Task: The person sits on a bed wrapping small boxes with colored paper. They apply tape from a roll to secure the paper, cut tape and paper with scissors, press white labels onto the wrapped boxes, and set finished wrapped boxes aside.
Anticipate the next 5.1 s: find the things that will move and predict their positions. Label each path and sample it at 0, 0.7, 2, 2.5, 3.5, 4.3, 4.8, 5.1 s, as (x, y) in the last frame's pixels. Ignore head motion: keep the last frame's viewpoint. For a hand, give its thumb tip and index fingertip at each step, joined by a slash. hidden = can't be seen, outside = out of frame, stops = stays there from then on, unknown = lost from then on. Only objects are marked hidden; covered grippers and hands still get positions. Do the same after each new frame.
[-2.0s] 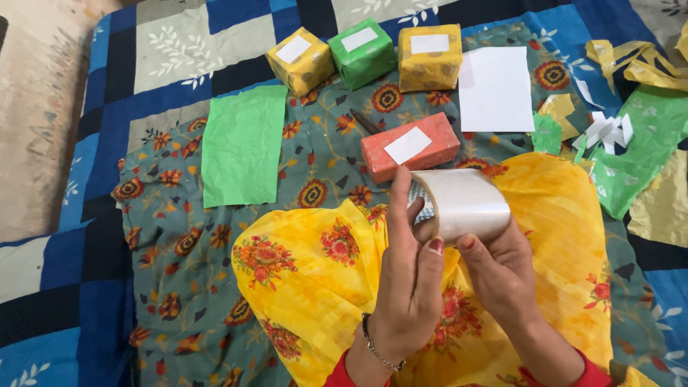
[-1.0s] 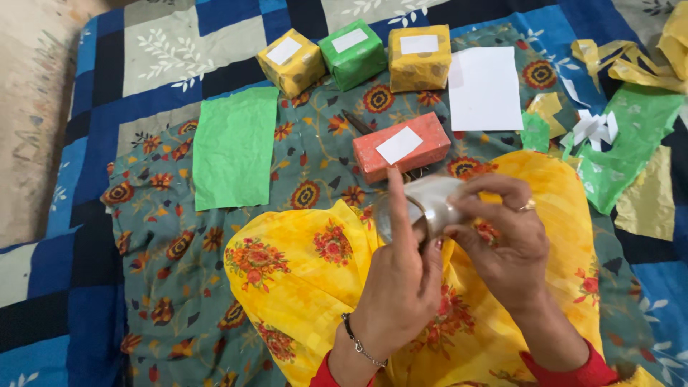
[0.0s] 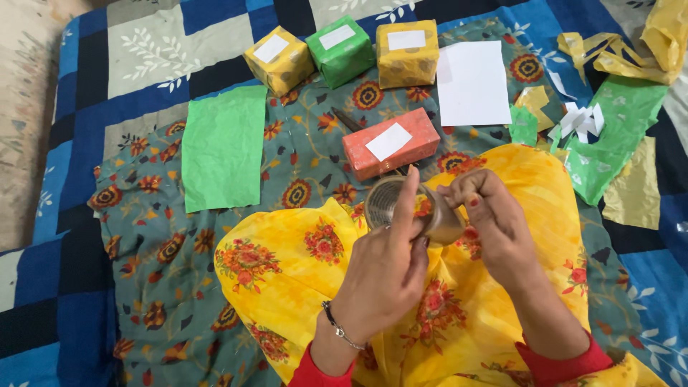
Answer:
roll of clear tape: (413, 212) (385, 246) (409, 243) (435, 226) (405, 217) (389, 217) (388, 211) (390, 208)
left hand: (422, 247)/(409, 167) (385, 223)/(387, 180) (410, 236)/(373, 167) (414, 231)/(375, 167) (393, 227)/(364, 167) (419, 232)/(412, 190) (422, 232)/(396, 190) (432, 233)/(417, 196)
right hand: (468, 195)/(462, 200) (463, 198)/(450, 207) (494, 250)/(474, 252) (472, 229)/(477, 224) (487, 210)/(490, 202) (440, 242)/(447, 218) (451, 225)/(453, 209) (446, 227)/(450, 215)

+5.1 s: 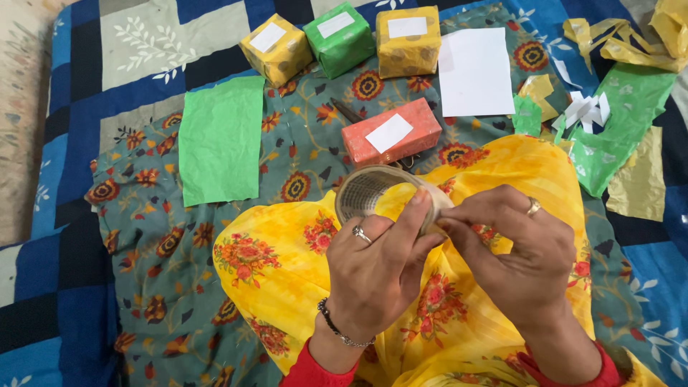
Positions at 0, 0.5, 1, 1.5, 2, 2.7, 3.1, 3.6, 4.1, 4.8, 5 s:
roll of clear tape: (391, 204) (395, 205) (398, 212) (380, 193) (380, 195) (404, 202) (388, 230) (387, 237) (384, 247) (416, 249) (407, 253)
strip of clear tape: hidden hidden hidden hidden hidden hidden (460, 201) (442, 198) (440, 220) (472, 191) (457, 206)
left hand: (435, 230)/(421, 193) (408, 223)/(401, 190) (361, 207)/(358, 178) (373, 217)/(375, 194) (380, 223)/(396, 197) (403, 215)/(378, 155) (367, 233)/(338, 168) (394, 237)/(382, 194) (393, 236)/(394, 209) (433, 235)/(423, 205) (419, 241)/(413, 226)
right hand: (449, 223)/(454, 211) (460, 201)/(454, 205) (461, 185)/(455, 190) (417, 221)/(419, 188) (428, 211)/(425, 206) (446, 207)/(441, 214) (502, 186)/(497, 189) (476, 201)/(471, 204) (483, 214)/(480, 214) (529, 165)/(523, 160) (537, 162)/(534, 158)

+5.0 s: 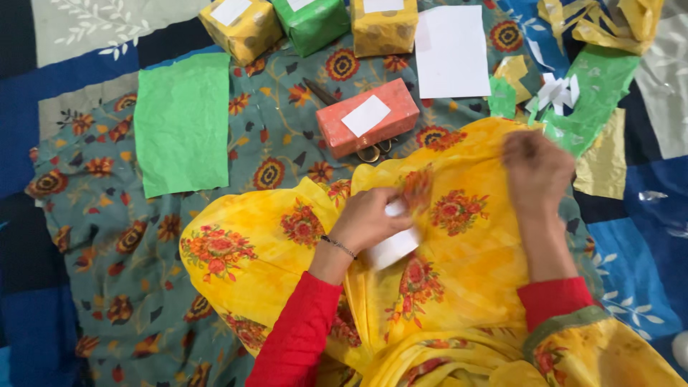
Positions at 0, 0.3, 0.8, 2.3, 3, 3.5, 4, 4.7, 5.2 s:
roll of clear tape: (390, 236) (373, 247) (367, 258) (359, 250) (358, 244) (368, 226) (374, 237) (377, 249) (380, 243)
large metal scissors: (371, 149) (371, 149) (371, 149) (352, 144) (401, 126) (533, 214) (526, 257) (472, 235) (494, 243)
red wrapped box with white label: (368, 117) (368, 117) (368, 117) (287, 122) (302, 122) stops
strip of clear tape: (441, 188) (417, 212) (415, 211) hidden hidden hidden (394, 175) (398, 184) (380, 179)
left hand: (403, 225)/(396, 209) (384, 232)/(377, 202) (380, 237)/(377, 217) (366, 222)/(372, 215) (367, 211)/(366, 206) (364, 195)/(369, 169) (376, 197)/(384, 160) (380, 200)/(386, 163) (361, 187)/(365, 147)
right hand: (521, 142)/(519, 138) (563, 123)/(589, 99) (425, 153)/(413, 146) (337, 136)/(333, 101) (418, 135)/(424, 145) (558, 274)/(549, 240) (557, 312)/(556, 269) (498, 274)/(510, 246) (529, 292)/(539, 262)

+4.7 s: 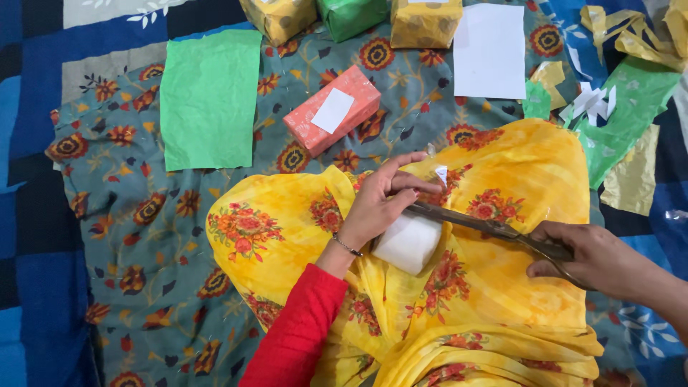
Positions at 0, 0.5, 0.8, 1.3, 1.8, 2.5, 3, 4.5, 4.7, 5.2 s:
large metal scissors: (505, 233) (521, 243) (543, 248) (519, 264) (513, 257) (515, 256) (516, 256) (459, 206) stops
strip of clear tape: (435, 177) (418, 172) (422, 157) (460, 180) (459, 197) (468, 199) (478, 199) (371, 139) (362, 126) (369, 112)
left hand: (415, 193)/(424, 155) (397, 178)/(405, 138) (395, 179)/(419, 133) (420, 203)/(466, 172) (440, 208)/(477, 180) (455, 203)/(488, 178) (460, 198)/(493, 174) (323, 152)/(347, 132) (309, 118)/(288, 86) (330, 131)/(291, 76)
right hand: (523, 273)/(534, 247) (547, 292)/(557, 264) (574, 296)/(563, 286) (563, 314)/(528, 292) (537, 308)/(514, 298) (538, 302)/(521, 299) (532, 300)/(527, 302) (397, 132)/(391, 124) (375, 122)/(375, 112) (385, 109)/(383, 94)

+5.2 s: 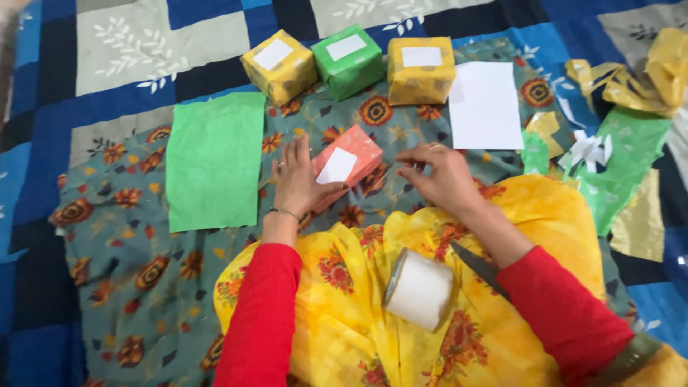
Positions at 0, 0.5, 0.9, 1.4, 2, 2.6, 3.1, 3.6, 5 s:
red wrapped box with white label: (342, 166) (357, 164) (382, 171) (380, 168) (380, 168) (379, 169) (376, 166) (371, 168) (367, 170)
strip of clear tape: (385, 174) (387, 170) (399, 164) (401, 166) (402, 165) (409, 161) (408, 158) (410, 158) (422, 160)
left hand: (343, 188)/(303, 136) (357, 188)/(332, 143) (375, 198)/(358, 149) (378, 182)/(363, 144) (378, 183)/(363, 145) (368, 184)/(358, 156) (376, 186)/(368, 153) (378, 211)/(372, 168) (375, 204)/(377, 168)
right hand: (401, 172)/(398, 157) (408, 162)/(405, 152) (414, 157)/(413, 154) (414, 159)/(415, 157) (416, 160)/(415, 157) (422, 152)/(419, 148) (419, 152)/(418, 150) (418, 153)/(417, 150) (430, 141)/(424, 145)

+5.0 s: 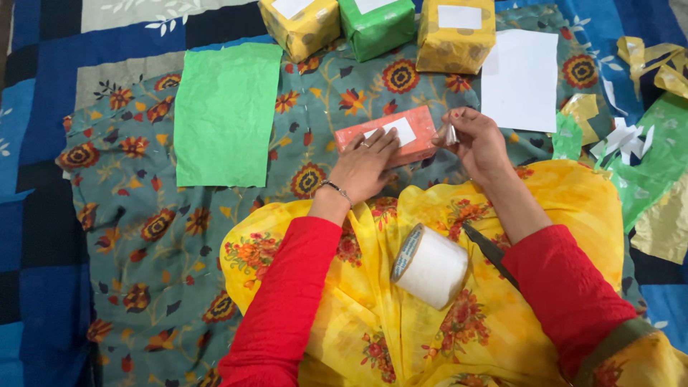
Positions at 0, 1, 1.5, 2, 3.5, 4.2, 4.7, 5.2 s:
strip of clear tape: (446, 134) (421, 129) (417, 135) (410, 129) (398, 131) (404, 128) (403, 130) (409, 130)
left hand: (390, 176)/(397, 138) (408, 143)/(406, 120) (398, 142)/(401, 133) (389, 131)/(397, 122) (372, 122)/(355, 88) (382, 128)/(364, 94) (382, 128)/(372, 99) (389, 128)/(379, 104)
right hand: (457, 115)/(450, 118) (434, 125)/(427, 122) (434, 126)/(425, 123) (434, 123)/(425, 119) (421, 138)/(418, 107) (425, 122)/(424, 118) stops

